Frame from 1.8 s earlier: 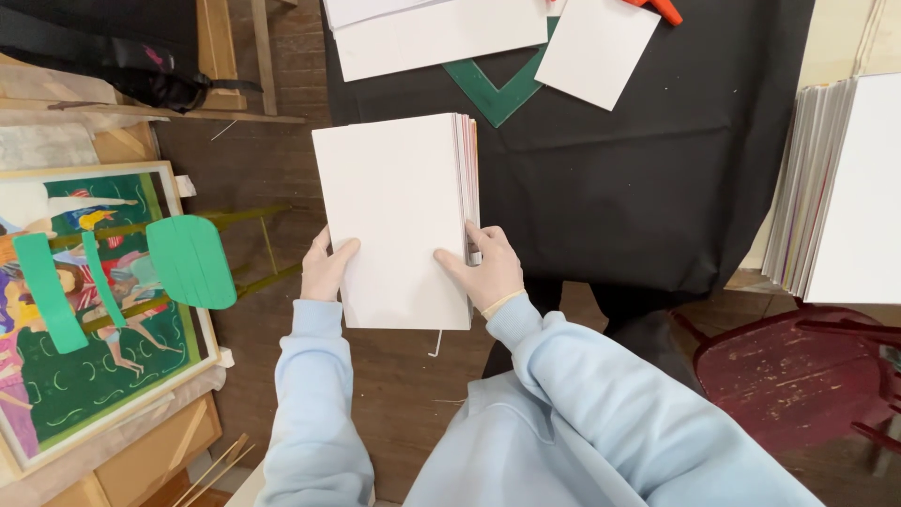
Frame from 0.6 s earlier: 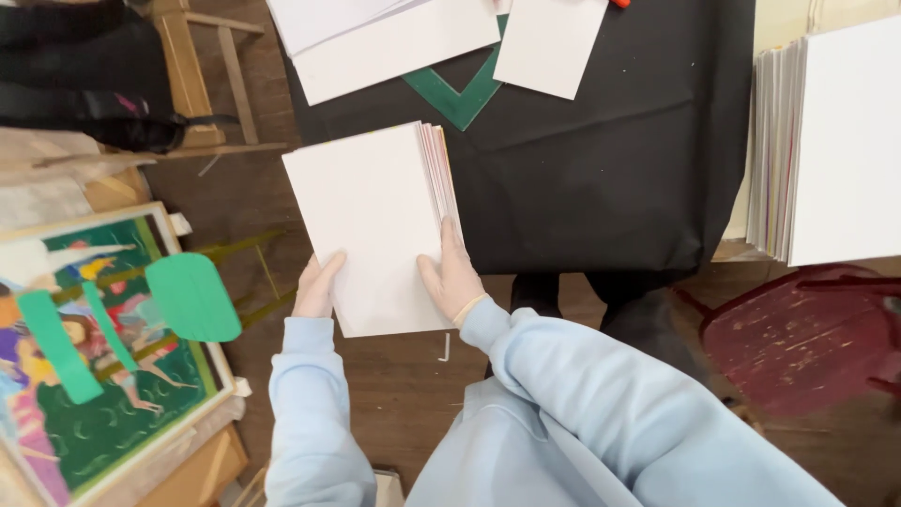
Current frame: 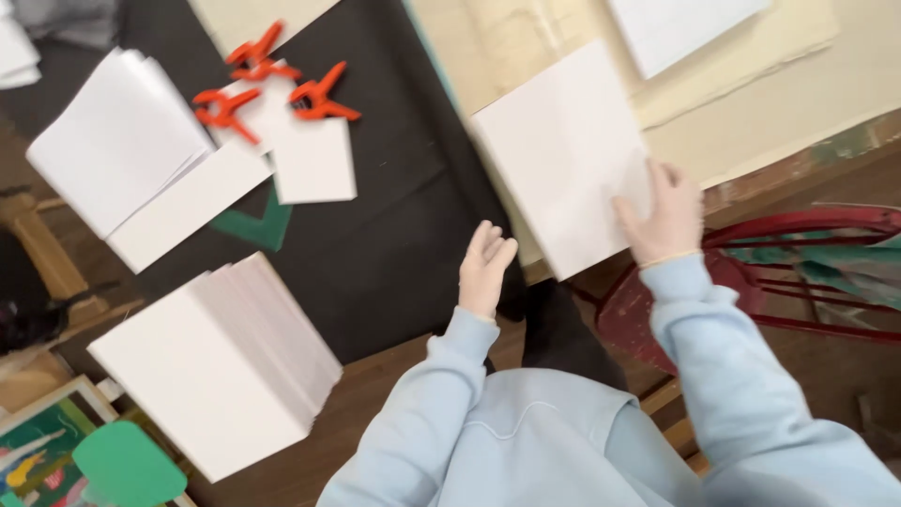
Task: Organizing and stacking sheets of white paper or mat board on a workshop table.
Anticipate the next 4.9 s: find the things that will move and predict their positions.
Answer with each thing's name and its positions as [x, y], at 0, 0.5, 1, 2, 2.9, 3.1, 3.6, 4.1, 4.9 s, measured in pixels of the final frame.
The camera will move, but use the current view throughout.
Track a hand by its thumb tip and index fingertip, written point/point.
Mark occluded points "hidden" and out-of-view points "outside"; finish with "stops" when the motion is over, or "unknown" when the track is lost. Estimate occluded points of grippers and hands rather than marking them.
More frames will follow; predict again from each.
stack of white mat boards: [566, 158] [569, 141] [572, 134] [568, 140] [549, 152] [472, 203] [393, 258] [390, 261] [411, 238]
left hand: [509, 241]/[489, 221] [546, 203]/[509, 187] [552, 199]/[512, 186] [544, 201]/[508, 189] [513, 222]/[477, 206] [442, 267]/[407, 251] [375, 299]/[348, 281] [370, 299]/[333, 289] [534, 212]/[500, 195]
right hand: [622, 201]/[658, 158] [634, 168]/[657, 119] [641, 162]/[662, 119] [633, 170]/[648, 131] [646, 168]/[649, 123] [563, 212]/[555, 171] [457, 265]/[448, 234] [460, 272]/[447, 240] [620, 180]/[651, 128]

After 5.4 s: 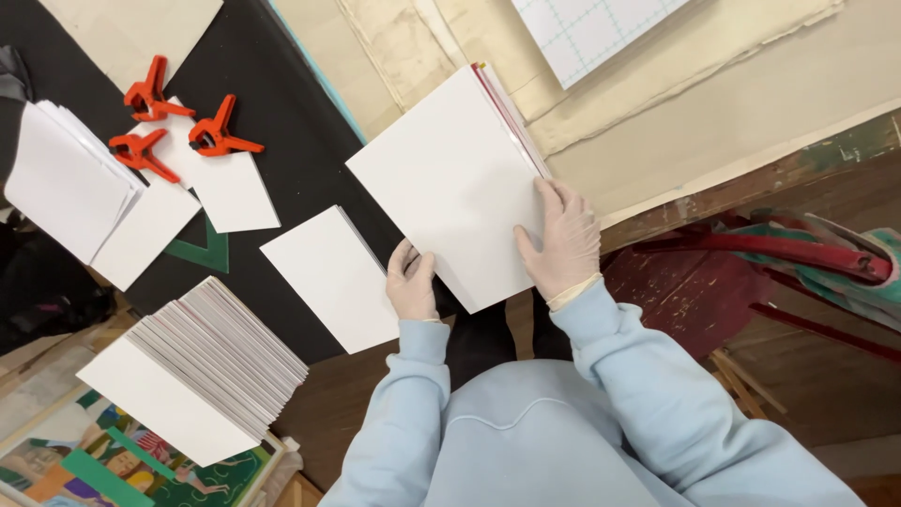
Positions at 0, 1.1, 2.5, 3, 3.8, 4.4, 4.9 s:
white board bundle with red side edge: [450, 190] [416, 210] [337, 285] [337, 285] [337, 285] hidden hidden
white board bundle with red top edge: hidden [514, 155] [514, 155] [462, 190] [454, 196] [368, 273] [347, 291]
left hand: [429, 253]/[409, 238] [396, 275]/[371, 254] [363, 296]/[340, 273] [447, 261]/[421, 242] [440, 261]/[419, 243] [335, 317]/[316, 298] [319, 332]/[305, 318]
right hand: [519, 231]/[542, 178] [495, 239]/[490, 197] [437, 294]/[438, 261] [522, 228]/[546, 181] [536, 224]/[548, 172] [418, 305]/[408, 266] [377, 323]/[376, 283]

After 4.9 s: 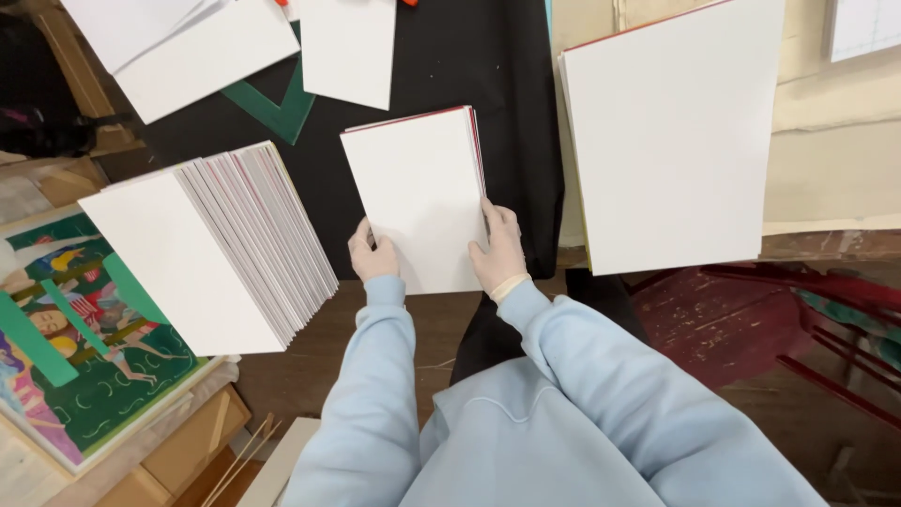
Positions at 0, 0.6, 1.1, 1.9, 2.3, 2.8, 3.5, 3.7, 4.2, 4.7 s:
white board bundle with red top edge: [670, 144] [670, 144] [669, 121] [661, 126] [503, 183] [422, 203] [414, 204] stops
left hand: [381, 235]/[369, 214] [594, 209]/[562, 176] [610, 193]/[581, 165] [602, 193]/[575, 166] [477, 235]/[451, 209] [395, 236]/[375, 215] [597, 221]/[568, 190] [619, 210]/[584, 183] [613, 206]/[588, 182] [624, 206]/[594, 181]
right hand: [472, 242]/[485, 197] [755, 190]/[832, 143] [771, 176]/[832, 126] [807, 169]/[844, 130] [641, 226]/[650, 182] [485, 241]/[495, 200] [755, 195]/[827, 145] [758, 188]/[825, 139] [773, 179]/[812, 148] [783, 178]/[845, 129]

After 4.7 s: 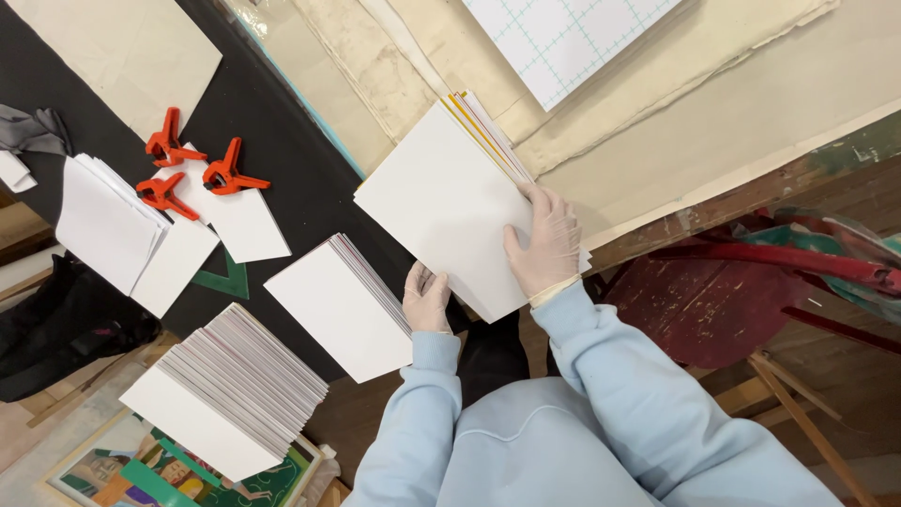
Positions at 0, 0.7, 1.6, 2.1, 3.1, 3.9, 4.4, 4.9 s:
stack of white mat boards: hidden hidden hidden [334, 336] [302, 381] [296, 383] [276, 388] [300, 377]
white board bundle with yellow edge: [450, 208] [372, 279] [346, 325] hidden hidden hidden hidden hidden
left hand: [443, 274]/[425, 258] [376, 326]/[358, 312] [324, 353]/[300, 346] [330, 348]/[319, 336] [266, 370]/[280, 376] [266, 373]/[265, 344] [274, 382]/[231, 377] [276, 373]/[257, 356]
right hand: [507, 230]/[524, 183] [426, 310]/[411, 278] [374, 341]/[386, 307] [369, 344]/[389, 306] [352, 322]/[355, 305] [329, 347]/[343, 306] [319, 358]/[335, 313] [343, 331]/[342, 311]

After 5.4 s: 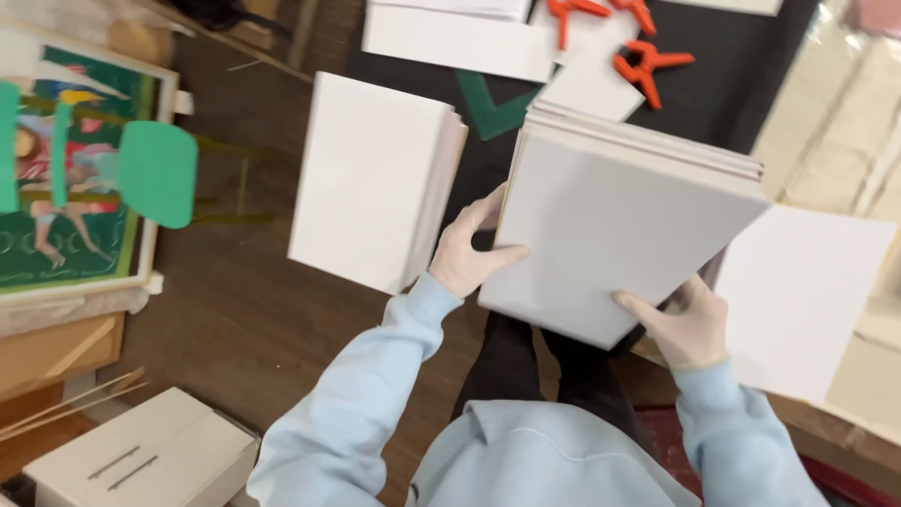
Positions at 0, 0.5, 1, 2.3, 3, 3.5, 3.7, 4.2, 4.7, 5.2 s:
stack of white mat boards: [612, 225] [406, 199] [407, 182] [346, 153] stops
white board bundle with orange-yellow edge: [802, 299] [802, 299] [802, 299] [824, 282] [816, 275] [806, 274] [808, 275] [617, 239] [571, 243] [566, 234]
left hand: [524, 256]/[504, 188] [359, 200]/[351, 166] [363, 177]/[355, 153] [753, 298]/[726, 269] [753, 298]/[739, 270] [751, 293]/[734, 267] [748, 292]/[730, 265] [575, 250]/[565, 223] [539, 241]/[531, 218] [684, 296]/[673, 268]
right hand: [618, 300]/[641, 272] [439, 233]/[479, 202] [434, 217]/[480, 190] [896, 348]/outside outside outside outside [721, 297]/[740, 270] [637, 290]/[655, 266] [821, 348]/[878, 330]

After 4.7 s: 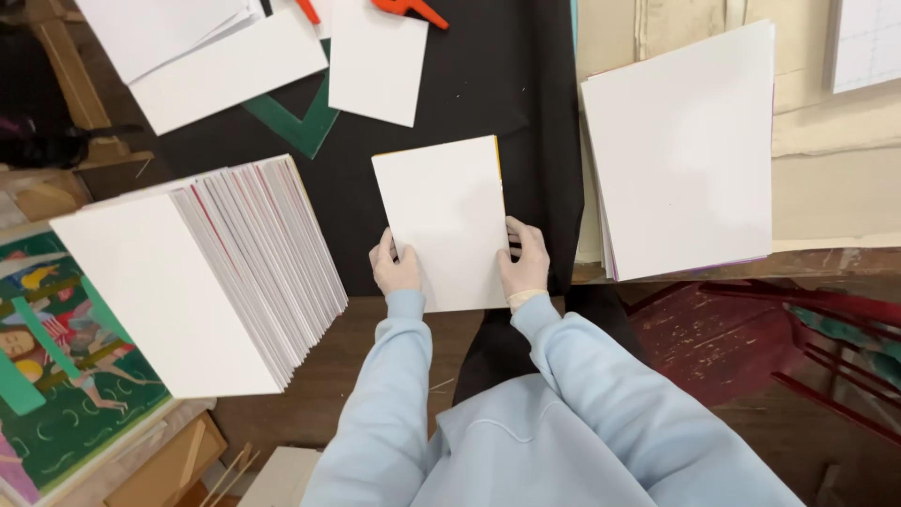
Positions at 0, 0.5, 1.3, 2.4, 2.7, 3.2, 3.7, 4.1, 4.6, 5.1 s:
plain white board bundle: [681, 155] [681, 155] [674, 143] [445, 236] [440, 235] [429, 223] stops
white board bundle with crimson edge: hidden hidden hidden [689, 156] [689, 156] [689, 156] [693, 155] [684, 148] [685, 151] [530, 217]
left hand: [407, 247]/[391, 229] [540, 235]/[524, 210] [625, 206]/[591, 184] [413, 268]/[391, 247] [411, 262]/[394, 241] [531, 243]/[515, 215] [649, 203]/[613, 172] [631, 199]/[594, 177] [621, 199]/[593, 177] [472, 243]/[451, 221]
right hand: [503, 249]/[507, 218] [665, 230]/[702, 189] [782, 184]/[838, 141] [524, 263]/[524, 230] [509, 264]/[511, 231] [669, 235]/[709, 196] [765, 203]/[819, 159] [781, 193]/[828, 150] [806, 187]/[839, 152] [621, 252]/[629, 211]

